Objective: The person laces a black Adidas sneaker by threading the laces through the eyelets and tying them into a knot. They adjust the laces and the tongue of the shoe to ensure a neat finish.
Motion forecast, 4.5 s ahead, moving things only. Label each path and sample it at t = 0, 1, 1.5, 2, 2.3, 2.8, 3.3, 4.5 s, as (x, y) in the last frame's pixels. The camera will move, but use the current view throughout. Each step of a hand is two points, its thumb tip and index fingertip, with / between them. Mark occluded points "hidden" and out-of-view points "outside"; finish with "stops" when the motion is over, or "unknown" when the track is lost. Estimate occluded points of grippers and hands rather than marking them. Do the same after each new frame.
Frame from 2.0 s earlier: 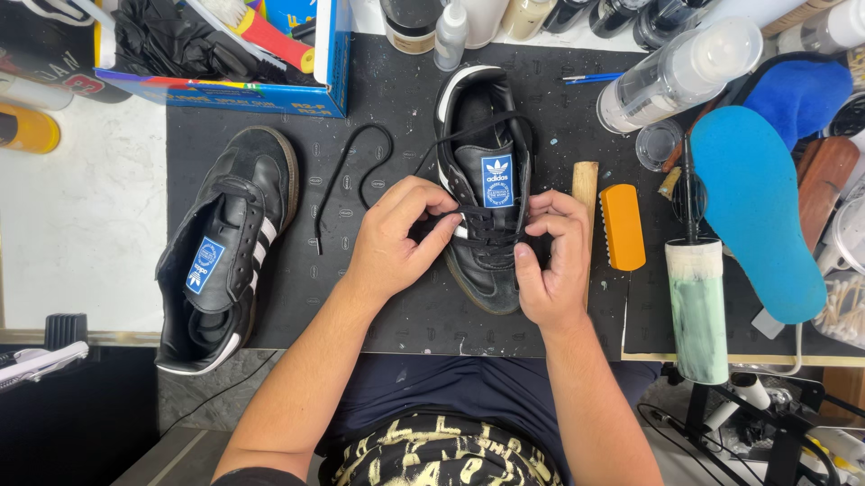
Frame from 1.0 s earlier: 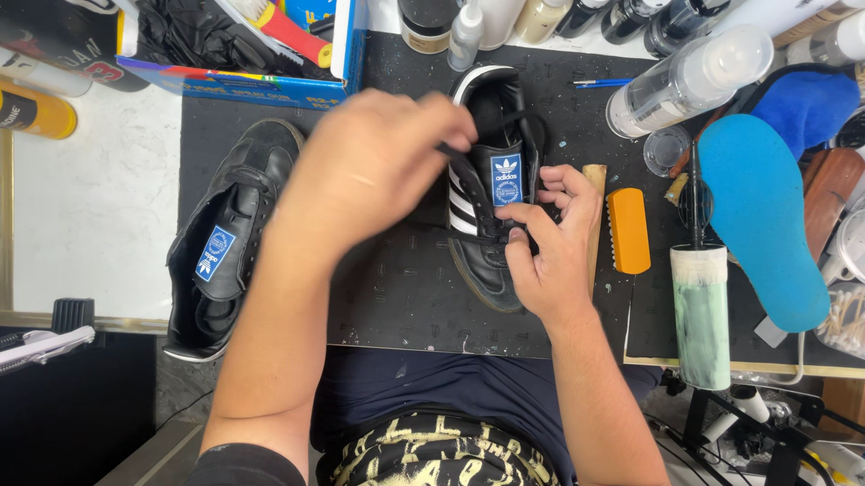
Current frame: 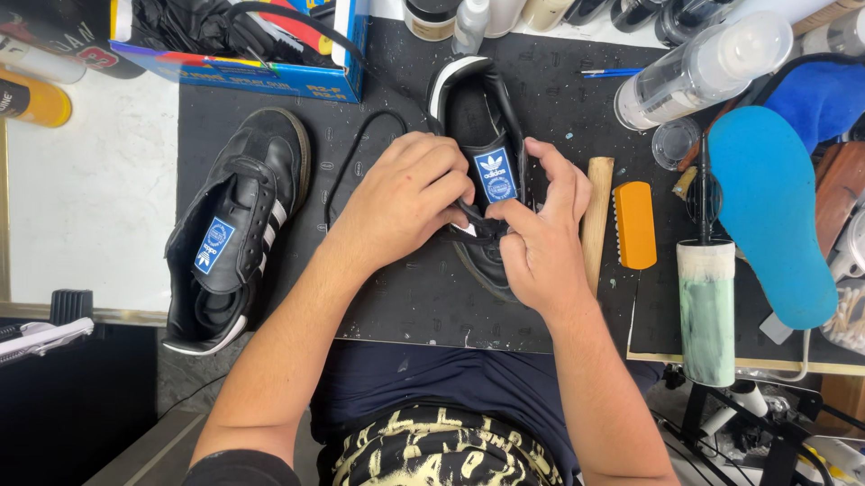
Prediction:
black shoelace: (473, 216) (455, 227) (469, 222) (481, 227) (479, 231) (465, 250) (586, 187) (605, 220)
left hand: (464, 227)/(461, 199) (455, 238)/(444, 242) (464, 239)/(464, 206) (465, 229)/(471, 188) (461, 242)/(462, 224) (453, 262)/(444, 246) (571, 211)/(600, 174) (506, 239)/(502, 230)
right hand: (514, 238)/(493, 222) (509, 257)/(494, 241) (505, 246)/(495, 228) (540, 237)/(542, 201) (545, 234)/(552, 205) (538, 233)/(547, 214) (538, 210)/(543, 204) (723, 172)/(687, 142)

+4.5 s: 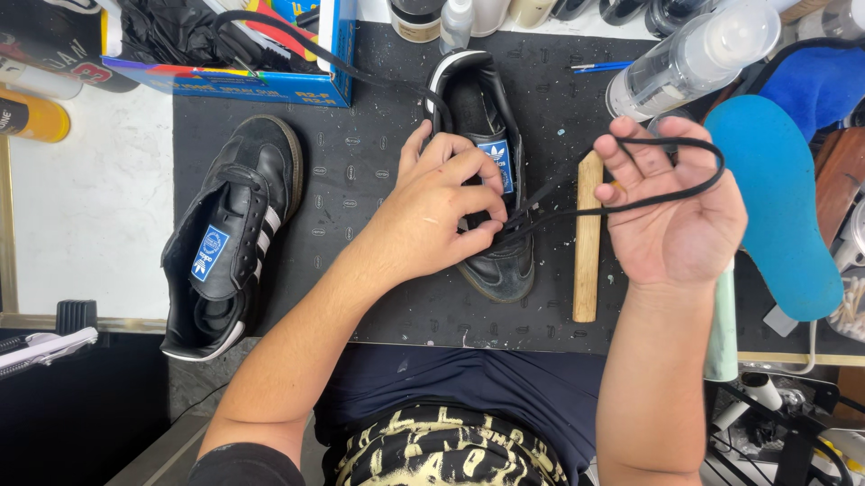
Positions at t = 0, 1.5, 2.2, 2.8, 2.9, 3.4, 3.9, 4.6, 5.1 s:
black shoelace: (595, 209) (479, 234) (485, 227) (500, 233) (500, 236) (450, 228) (445, 207) (458, 192) (471, 235)
left hand: (494, 232)/(490, 223) (477, 241)/(482, 188) (458, 220)/(458, 207) (467, 251)/(453, 227) (466, 255)/(455, 235) (337, 203)/(322, 178) (326, 189)/(302, 161) (420, 205)/(429, 187) (474, 194)/(474, 173)
right hand: (711, 155)/(673, 127) (476, 219)/(484, 220) (462, 238)/(482, 194) (537, 263)/(545, 232) (546, 256)/(552, 230) (556, 248)/(549, 226) (551, 251)/(542, 232) (464, 228)/(469, 215) (494, 260)/(505, 259)

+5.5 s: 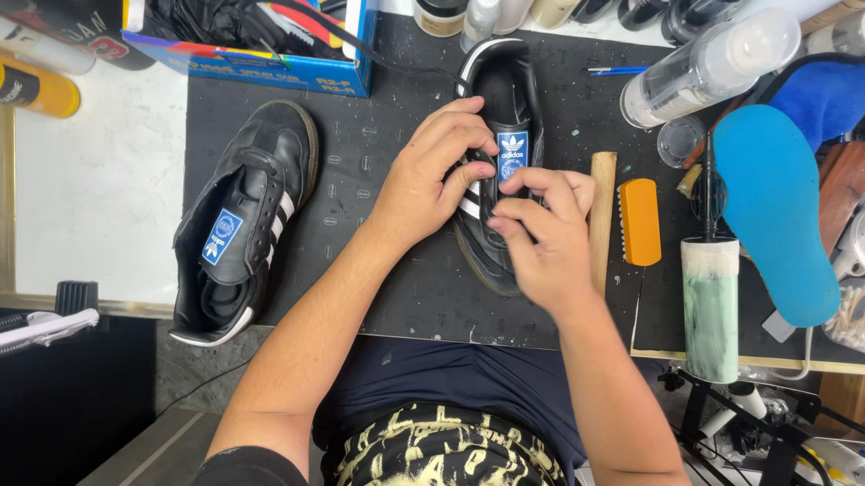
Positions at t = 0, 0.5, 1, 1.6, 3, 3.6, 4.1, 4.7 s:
black shoelace: (489, 209) (491, 200) (497, 213) (500, 226) (482, 269) (490, 251) (488, 249) (469, 237)
left hand: (494, 169)/(490, 148) (500, 173)/(493, 156) (501, 173)/(493, 152) (476, 211)/(488, 201) (499, 153)/(497, 112) (523, 147)/(495, 137) stops
right hand: (496, 223)/(501, 219) (493, 219)/(502, 212) (514, 262)/(512, 258) (539, 182)/(518, 157) (529, 212)/(529, 197) (538, 223)/(540, 224) (502, 229)/(520, 204) (505, 242)/(525, 212)

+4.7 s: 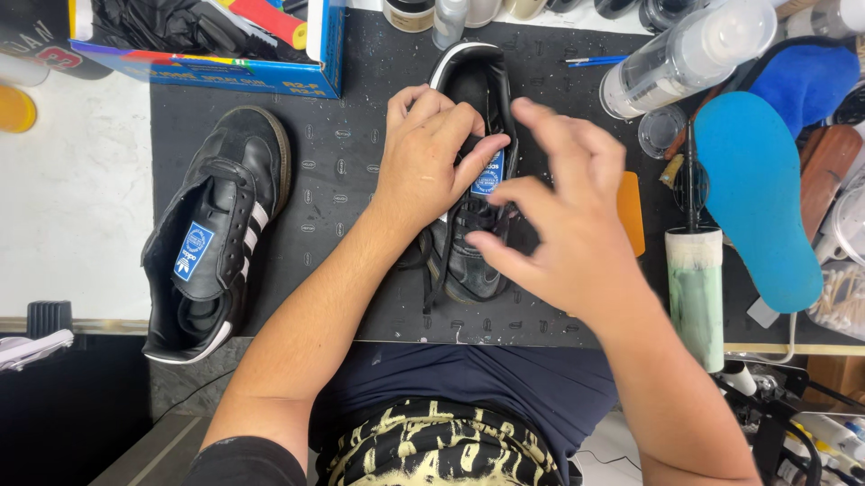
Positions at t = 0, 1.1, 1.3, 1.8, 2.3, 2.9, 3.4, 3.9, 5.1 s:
black shoelace: (453, 236) (475, 225) (478, 222) (468, 229) (500, 212) (589, 264) (510, 224) (493, 226) (480, 224)
left hand: (504, 144)/(475, 135) (512, 142)/(482, 136) (509, 141)/(480, 139) (507, 148)/(478, 140) (508, 150)/(479, 144) (492, 155)/(474, 133) (454, 230)/(465, 216) (455, 229)/(461, 199) (459, 218)/(466, 208)
right hand: (490, 240)/(508, 209) (502, 230)/(513, 212) (516, 223)/(519, 214) (492, 284)/(514, 207) (556, 205)/(554, 195) (754, 221)/(755, 209) (557, 251)/(545, 228) (487, 248)/(490, 207) (475, 227)/(493, 202)

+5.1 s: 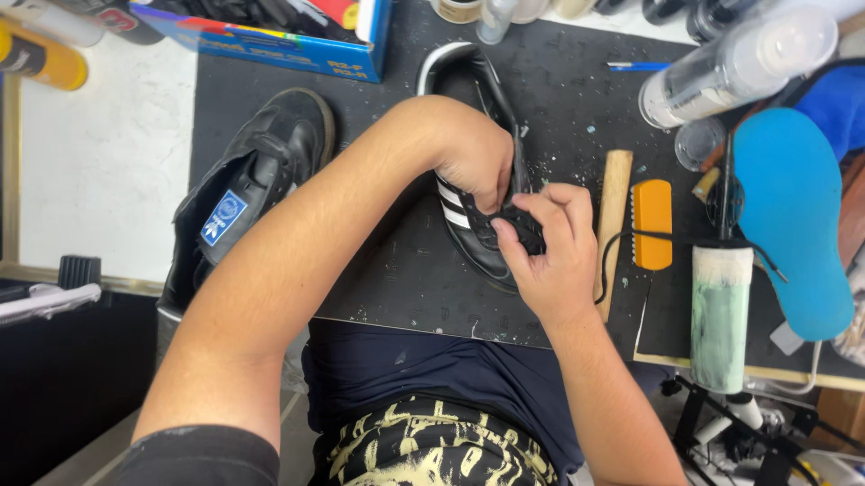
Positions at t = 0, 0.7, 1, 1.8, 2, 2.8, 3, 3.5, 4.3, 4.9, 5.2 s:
black shoelace: (503, 223) (509, 222) (508, 156) (512, 195) (520, 206) (534, 199) (540, 189) (579, 161) (497, 184) (489, 192) (485, 195)
left hand: (484, 214)/(490, 206) (492, 220)/(486, 217) (497, 29)/(488, 38) unknown
right hand: (498, 224)/(520, 201) (503, 234)/(525, 199) (485, 248)/(525, 203) (520, 220)/(535, 175) (538, 217)/(542, 195) (584, 192)/(599, 183) (577, 184)/(583, 169) (646, 150)/(593, 177) (791, 155)/(761, 169) (515, 214)/(523, 178) (524, 217)/(519, 196)

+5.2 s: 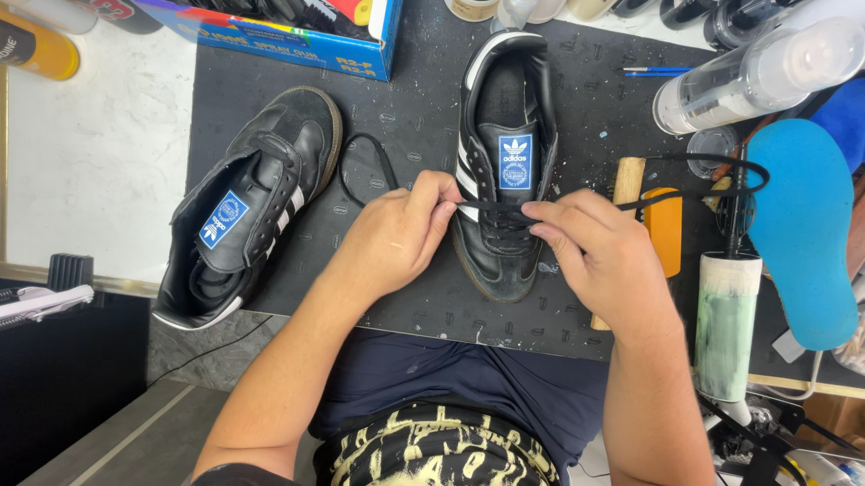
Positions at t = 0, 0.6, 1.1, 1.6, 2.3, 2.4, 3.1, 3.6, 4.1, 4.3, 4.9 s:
black shoelace: (497, 209) (460, 199) (529, 220) (655, 208) (521, 225) (513, 221) (528, 219) (522, 217) (524, 221) stops
left hand: (454, 209)/(448, 197) (276, 125)/(292, 122) (644, 388)/(608, 367) (579, 314)/(608, 305) (515, 176)/(538, 98) (511, 172)/(539, 116) (546, 150)/(531, 147) (534, 155)/(523, 158) (526, 156)/(521, 169) (523, 157)/(519, 168) (548, 153)/(534, 151)
right hand: (537, 232)/(533, 211) (542, 235)/(560, 224) (565, 215)/(504, 190) (701, 131)/(703, 115) (539, 207)/(526, 183) (536, 220)/(513, 191) (552, 198)/(558, 193) (553, 219)/(537, 208) (556, 209)/(560, 220) (543, 215)/(546, 229) (547, 225)/(523, 211)

